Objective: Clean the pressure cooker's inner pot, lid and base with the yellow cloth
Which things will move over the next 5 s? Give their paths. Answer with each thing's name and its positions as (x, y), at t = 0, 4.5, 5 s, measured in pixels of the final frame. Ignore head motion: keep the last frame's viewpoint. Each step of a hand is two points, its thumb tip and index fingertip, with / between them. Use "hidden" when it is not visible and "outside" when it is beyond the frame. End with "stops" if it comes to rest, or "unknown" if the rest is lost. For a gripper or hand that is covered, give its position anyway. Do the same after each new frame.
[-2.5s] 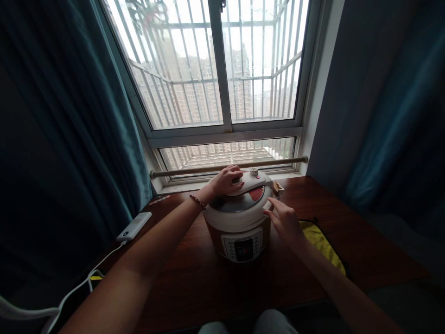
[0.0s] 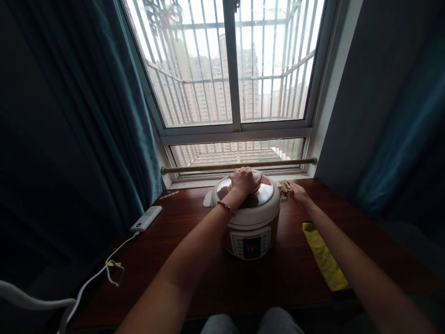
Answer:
yellow cloth with black trim: (325, 257) (322, 261) (321, 238)
right hand: (289, 183)/(282, 180) (314, 263)/(304, 245) (310, 246)/(308, 232)

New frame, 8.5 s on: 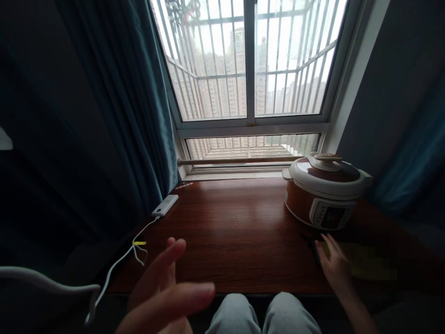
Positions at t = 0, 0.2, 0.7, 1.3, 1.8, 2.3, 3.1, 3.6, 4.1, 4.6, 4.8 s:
right hand: (317, 243)/(316, 235) (286, 215)/(275, 210) (262, 214)/(264, 227) (254, 223)/(254, 229) (259, 219)/(257, 233) unknown

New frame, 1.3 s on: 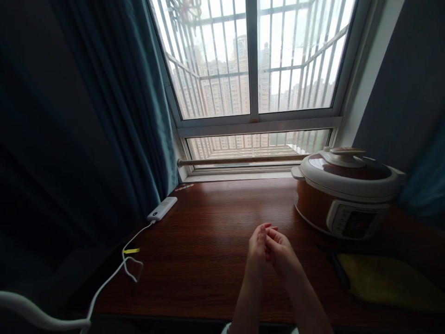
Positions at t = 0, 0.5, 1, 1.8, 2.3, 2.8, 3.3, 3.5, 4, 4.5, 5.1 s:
left hand: (263, 226)/(272, 226) (271, 230)/(276, 230) (273, 232)/(273, 235) stops

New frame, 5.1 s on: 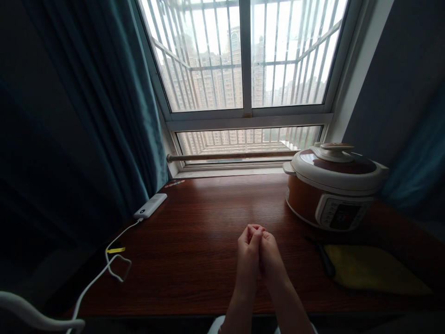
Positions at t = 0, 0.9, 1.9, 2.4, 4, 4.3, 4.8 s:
yellow cloth with black trim: (370, 269) (370, 269) (370, 269) (370, 269) (217, 208) (270, 228) (303, 242)
left hand: (261, 228)/(263, 233) (261, 228)/(263, 232) (271, 229)/(274, 228) (289, 273)/(283, 252) (214, 225)/(214, 218) (222, 225)/(224, 220) (234, 224)/(235, 219)
right hand: (250, 227)/(250, 237) (250, 227)/(249, 236) (259, 228)/(262, 239) (296, 238)/(308, 245) (217, 222)/(219, 212) (277, 244)/(273, 230) unknown

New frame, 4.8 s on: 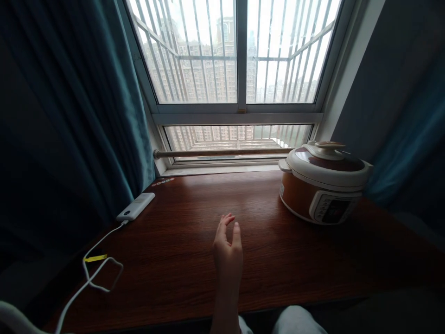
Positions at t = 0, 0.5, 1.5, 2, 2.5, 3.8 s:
yellow cloth with black trim: (300, 237) (333, 249) (337, 255) (336, 257) (244, 262) (158, 269)
left hand: (235, 223)/(235, 218) (243, 226)/(243, 221) (271, 242)/(273, 231) (314, 282)/(309, 264) (261, 264)/(243, 247) (176, 272)/(166, 255)

